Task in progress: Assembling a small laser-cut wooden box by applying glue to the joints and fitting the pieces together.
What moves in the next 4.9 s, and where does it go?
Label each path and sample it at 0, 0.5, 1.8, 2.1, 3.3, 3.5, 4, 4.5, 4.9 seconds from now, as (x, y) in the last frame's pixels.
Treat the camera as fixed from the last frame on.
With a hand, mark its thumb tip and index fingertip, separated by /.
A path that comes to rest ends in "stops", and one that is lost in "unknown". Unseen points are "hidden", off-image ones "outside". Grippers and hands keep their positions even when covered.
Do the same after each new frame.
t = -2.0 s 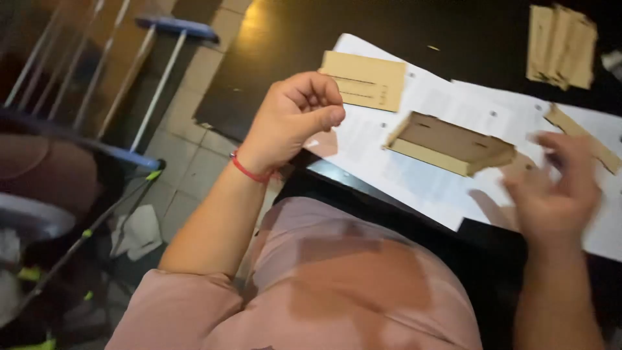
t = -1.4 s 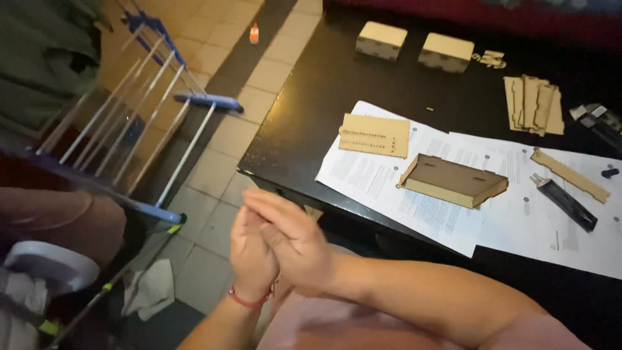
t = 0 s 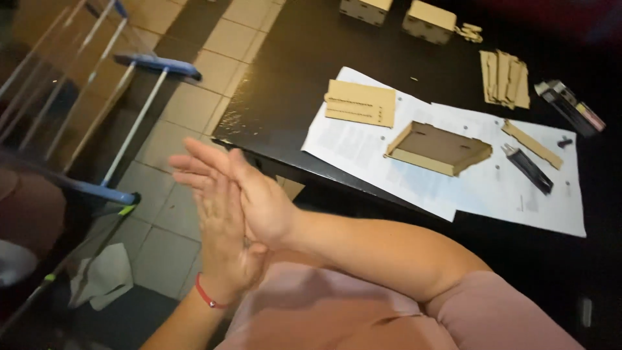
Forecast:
engraved perforated wooden panel: (361, 103) (361, 103) (376, 85) (386, 81) (465, 188) (462, 220) (463, 193) (526, 141) (488, 151)
left hand: (259, 247)/(233, 181) (314, 184)/(312, 180) (370, 61)/(378, 60) (358, 64)/(378, 54) (402, 180)/(406, 174) (406, 178)/(403, 174) (414, 179)/(420, 168) (456, 121)/(464, 115) (425, 137)/(425, 143)
right hand: (236, 150)/(189, 143) (407, 227)/(397, 216) (502, 219)/(497, 230) (493, 222)/(489, 234) (496, 209)/(493, 228) (500, 238)/(496, 225) (525, 227)/(526, 204) (564, 156)/(586, 160) (527, 160)/(539, 158)

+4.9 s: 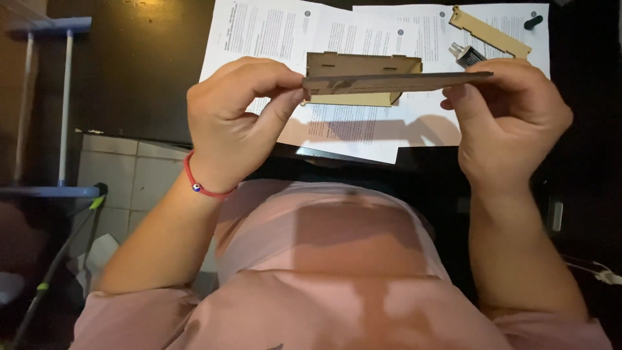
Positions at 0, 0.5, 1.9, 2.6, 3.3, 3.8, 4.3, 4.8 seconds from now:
engraved perforated wooden panel: (391, 83) (370, 102) (356, 99) (356, 94) stops
left hand: (299, 83)/(298, 94) (294, 104)/(299, 109) (293, 98)/(297, 101) (292, 100)/(297, 95) (296, 99)/(295, 94) (296, 100)/(295, 95) (297, 98)/(295, 95) (270, 93)/(270, 109)
right hand: (456, 77)/(468, 73) (424, 99)/(435, 101) (411, 108)/(415, 104) (411, 101)/(417, 94) (406, 102)/(414, 93) (409, 103)/(414, 94) (411, 102)/(417, 91) (517, 37)/(519, 24)

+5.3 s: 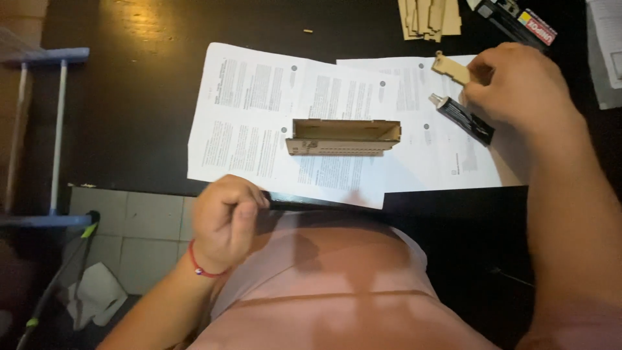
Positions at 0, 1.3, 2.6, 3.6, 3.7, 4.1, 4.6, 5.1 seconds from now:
narrow wooden strip with loop: (466, 76) (373, 212) (358, 218) (350, 222) (351, 223) (348, 225) (348, 223) (350, 216)
black glue tube: (465, 120) (465, 120) (465, 120) (465, 120) (465, 120) (465, 120) (463, 115) (510, 155)
left hand: (246, 200)/(256, 212) (342, 225)/(349, 201) (346, 230)/(356, 231) (339, 224)/(353, 225) (341, 228)/(354, 221) (340, 223)/(359, 222) (340, 221)/(352, 247) (342, 214)/(350, 243)
right hand: (469, 92)/(474, 81) (408, 214)/(400, 200) (390, 225)/(383, 211) (382, 234)/(372, 221) (381, 233)/(371, 220) (465, 151)/(465, 134) (463, 123)/(472, 109) (507, 161)/(512, 134)

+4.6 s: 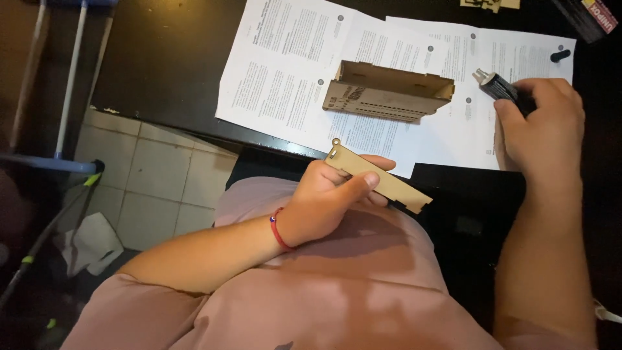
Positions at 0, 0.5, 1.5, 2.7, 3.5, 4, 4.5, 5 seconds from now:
narrow wooden strip with loop: (380, 181) (383, 174) (387, 181) (419, 180) (409, 176) (400, 164) (396, 172) (429, 146)
black glue tube: (506, 94) (561, 134) (494, 196) (498, 278) (445, 248) (503, 217) (523, 196) (561, 191)
left hand: (374, 176)/(381, 206) (377, 169)/(379, 202) (375, 177)/(386, 173) (414, 182)/(428, 171) (411, 180)/(429, 174) (401, 165)/(396, 195) (388, 187)/(401, 172) (357, 157)/(352, 112)
right hand: (505, 103)/(517, 89) (554, 141)/(565, 112) (466, 222)/(492, 202) (496, 276)/(443, 239) (427, 248)/(438, 224) (501, 238)/(498, 203) (542, 210)/(525, 177) (576, 209)/(565, 170)

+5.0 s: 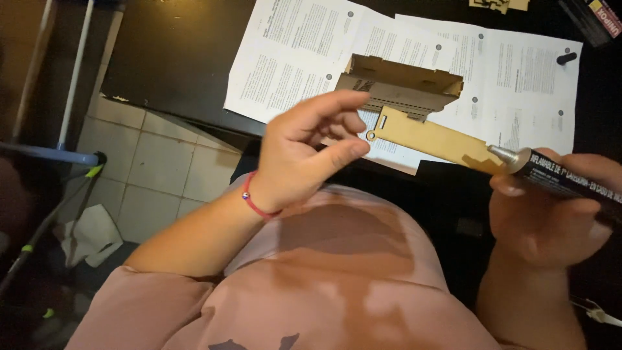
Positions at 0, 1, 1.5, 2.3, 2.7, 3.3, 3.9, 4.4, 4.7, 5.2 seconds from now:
narrow wooden strip with loop: (435, 140) (413, 87) (412, 80) (435, 153) (419, 139) (416, 157) (417, 167) (414, 163) (412, 159) (413, 154)
black glue tube: (569, 181) (533, 115) (532, 109) (560, 150) (540, 147) (518, 221) (515, 227) (498, 223) (491, 216) (451, 215)
left hand: (365, 146)/(361, 101) (354, 89)/(349, 93) (352, 82)/(347, 88) (374, 140)/(392, 81) (413, 144)/(404, 138) (411, 168)/(405, 177) (412, 178)/(390, 187) (409, 173)/(386, 182) (410, 170)/(386, 180) (401, 175)/(398, 184)
right hand: (581, 203)/(570, 165) (535, 128)/(526, 94) (534, 121)/(523, 91) (594, 168)/(572, 139) (561, 161)/(537, 128) (498, 235)/(509, 178) (499, 256)/(517, 192) (481, 247)/(489, 194) (474, 229)/(486, 187) (431, 223)/(442, 182)

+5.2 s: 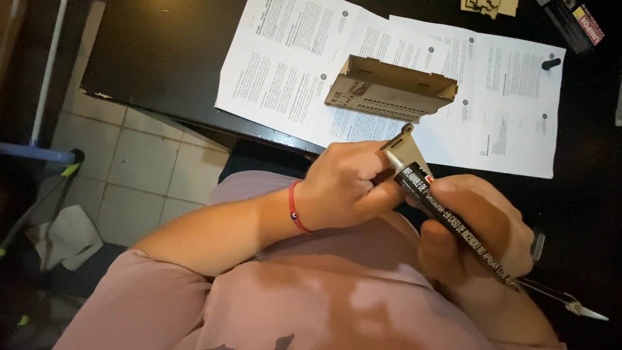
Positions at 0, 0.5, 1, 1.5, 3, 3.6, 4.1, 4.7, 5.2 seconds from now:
black glue tube: (450, 220) (452, 224) (453, 220) (460, 219) (439, 221) (464, 227) (452, 220) (465, 218) (460, 217)
left hand: (398, 178)/(394, 187) (401, 181)/(391, 183) (399, 179)/(386, 187) (400, 178)/(389, 183) (393, 177)/(380, 190) (400, 172)/(376, 183) (392, 178)/(371, 184) (403, 174)/(390, 184) (392, 177)/(385, 184)
right hand: (431, 228)/(440, 186) (436, 233)/(440, 195) (440, 230)/(448, 191) (448, 231)/(452, 192) (425, 232)/(429, 193) (448, 235)/(462, 189) (435, 232)/(445, 191) (447, 228)/(459, 187) (443, 228)/(448, 186)

